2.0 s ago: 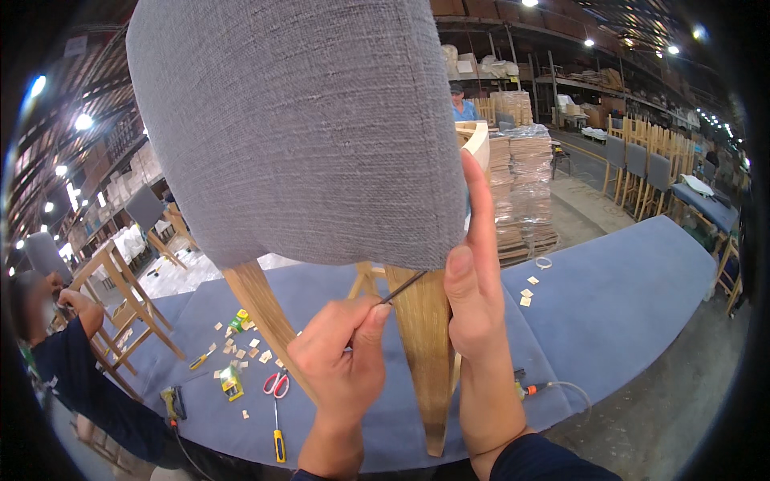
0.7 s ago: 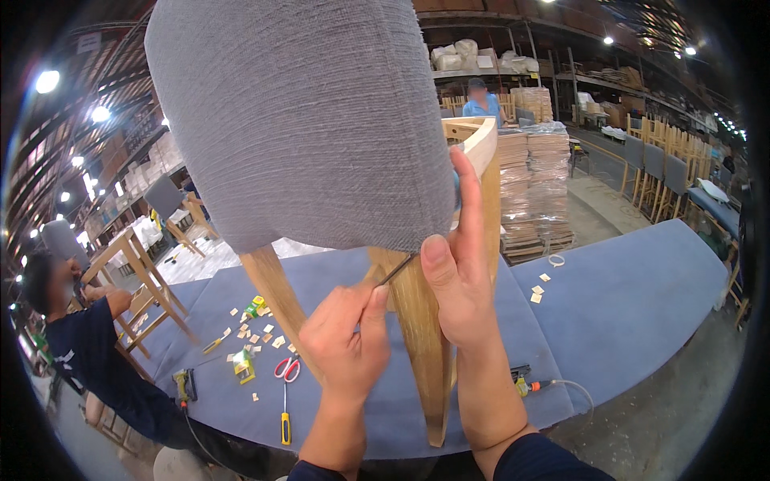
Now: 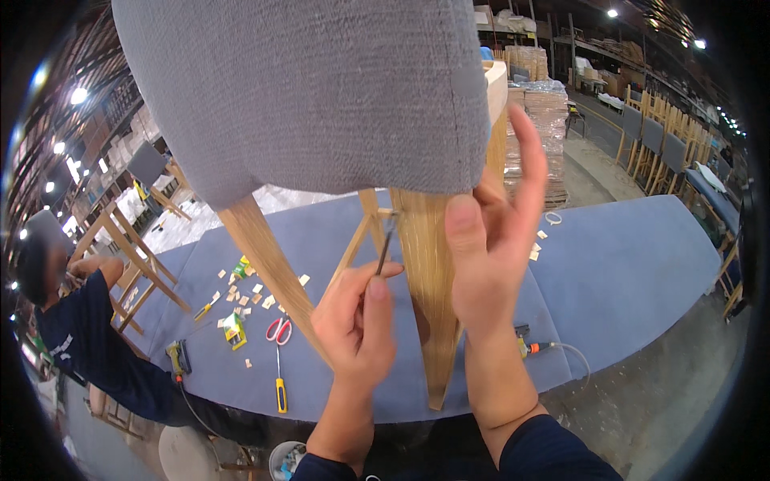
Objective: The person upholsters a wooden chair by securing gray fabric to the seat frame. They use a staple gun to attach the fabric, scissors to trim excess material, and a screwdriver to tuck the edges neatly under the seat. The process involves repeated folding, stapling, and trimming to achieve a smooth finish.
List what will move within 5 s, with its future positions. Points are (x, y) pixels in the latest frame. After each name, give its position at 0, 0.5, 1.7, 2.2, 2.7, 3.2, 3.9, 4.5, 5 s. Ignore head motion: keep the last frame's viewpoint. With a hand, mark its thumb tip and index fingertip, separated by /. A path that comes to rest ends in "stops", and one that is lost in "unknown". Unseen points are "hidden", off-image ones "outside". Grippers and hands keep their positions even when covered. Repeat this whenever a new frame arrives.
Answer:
wooden chair with gray upholstered back: (355, 162) (387, 155) (298, 174) (287, 171) (296, 174) (302, 171) (294, 168) (298, 169) (303, 169)
thin metal tucking tool: (381, 262) (582, 314) (365, 262) (328, 239) (322, 232) (445, 242) (362, 264) (336, 240) (322, 229)
left hand: (387, 279)/(390, 274) (440, 311)/(395, 264) (230, 208)/(175, 173) (192, 232)/(183, 179) (263, 223)/(177, 183) (263, 237)/(181, 182) (211, 241)/(182, 182) (220, 233)/(181, 181) (226, 234)/(182, 183)
right hand: (449, 216)/(496, 128) (560, 319)/(527, 302) (368, 272)/(381, 271) (326, 243)/(355, 244) (321, 232)/(343, 235) (445, 223)/(438, 240) (371, 266)/(367, 256) (315, 251)/(344, 248) (316, 241)/(368, 242)

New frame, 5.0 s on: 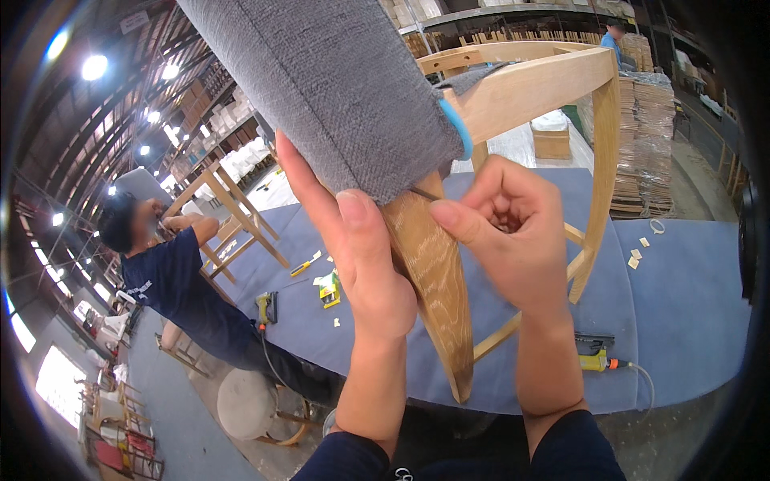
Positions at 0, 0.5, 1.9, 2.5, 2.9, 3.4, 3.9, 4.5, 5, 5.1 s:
wooden chair with gray upholstered back: (419, 138) (422, 136) (419, 138) (391, 144) (353, 155) (350, 156) (355, 156) (355, 156) (358, 155) (351, 156)
thin metal tucking tool: (436, 200) (427, 202) (428, 186) (413, 221) (363, 216) (367, 201) (359, 188) (372, 192) (365, 187) (377, 188)
left hand: (338, 194)/(292, 144) (338, 198)/(290, 138) (379, 188)/(293, 141) (257, 104)/(316, 95) (306, 140)/(304, 129) (318, 154)/(293, 128) (322, 152)/(281, 121) (325, 149)/(292, 123) (298, 155)/(299, 128) (264, 164)/(282, 131)
right hand: (429, 210)/(481, 218) (426, 207)/(475, 214) (427, 187)/(464, 209) (396, 221)/(417, 236) (369, 215)/(401, 241) (378, 208)/(402, 228) (368, 195)/(397, 218) (381, 199)/(412, 223) (371, 192)/(404, 221) (379, 196)/(414, 224)

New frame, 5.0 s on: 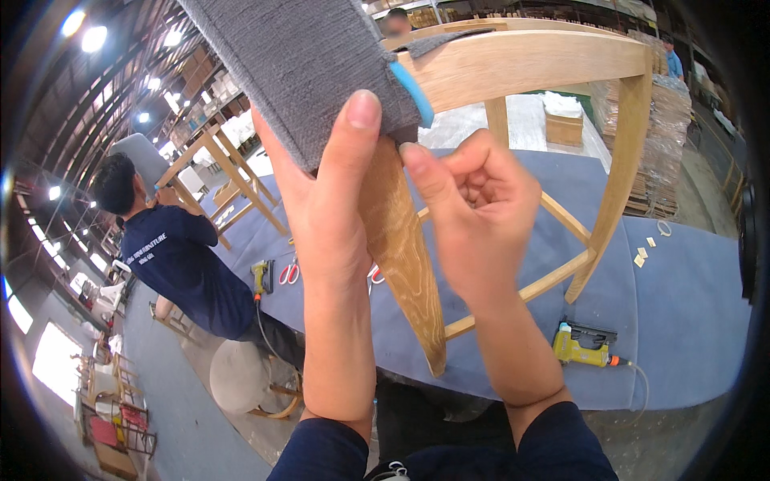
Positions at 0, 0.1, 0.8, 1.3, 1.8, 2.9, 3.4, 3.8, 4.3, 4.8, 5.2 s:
wooden chair with gray upholstered back: (395, 108) (386, 109) (390, 107) (390, 116) (392, 106) (496, 56) (542, 82) (558, 85) (551, 83) (547, 87) (544, 83)
thin metal tucking tool: (401, 147) (415, 149) (376, 158) (421, 177) (398, 164) (689, 279) (678, 254) (669, 205) (667, 178) (679, 211) (677, 184)
left hand: (324, 100)/(321, 74) (278, 109)/(300, 77) (306, 109)/(307, 74) (255, 129)/(298, 80) (329, 118)/(278, 80) (659, 179)/(531, 74) (637, 64)/(660, 127) (627, 71)/(657, 148) (635, 83)/(647, 122) (584, 63)/(665, 141) (651, 87)/(670, 146)
right hand: (408, 153)/(445, 192) (417, 160)/(455, 197) (387, 157)/(427, 189) (431, 187)/(468, 217) (408, 168)/(448, 192) (686, 283)/(678, 267) (679, 272)/(685, 246) (670, 223)/(669, 213) (665, 188)/(670, 201) (680, 222)/(682, 236) (682, 200)/(685, 206)

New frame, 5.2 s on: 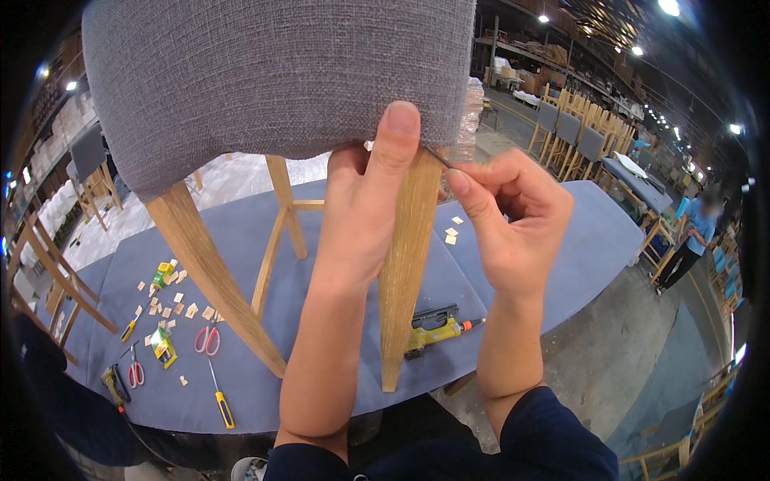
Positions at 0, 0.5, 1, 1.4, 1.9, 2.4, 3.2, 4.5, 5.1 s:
wooden chair with gray upholstered back: (301, 120) (297, 126) (285, 127) (285, 129) (282, 130) (278, 126) (304, 118) (300, 112) (302, 111)
thin metal tucking tool: (446, 165) (440, 159) (443, 162) (434, 157) (434, 164) (425, 157) (444, 187) (421, 270) (341, 204)
left hand: (401, 96)/(434, 137) (369, 99)/(421, 141) (354, 99)/(431, 137) (368, 104)/(433, 138) (302, 106)/(430, 128) (318, 105)/(424, 123) (417, 121)/(416, 140) (400, 320)/(396, 305) (331, 221)/(327, 218)
right hand: (454, 176)/(460, 179) (440, 170)/(447, 178) (449, 171)/(470, 168) (442, 164)/(492, 182) (441, 175)/(496, 179) (437, 159)/(501, 173) (451, 195)/(493, 189) (407, 293)/(445, 290) (446, 115)/(429, 88)

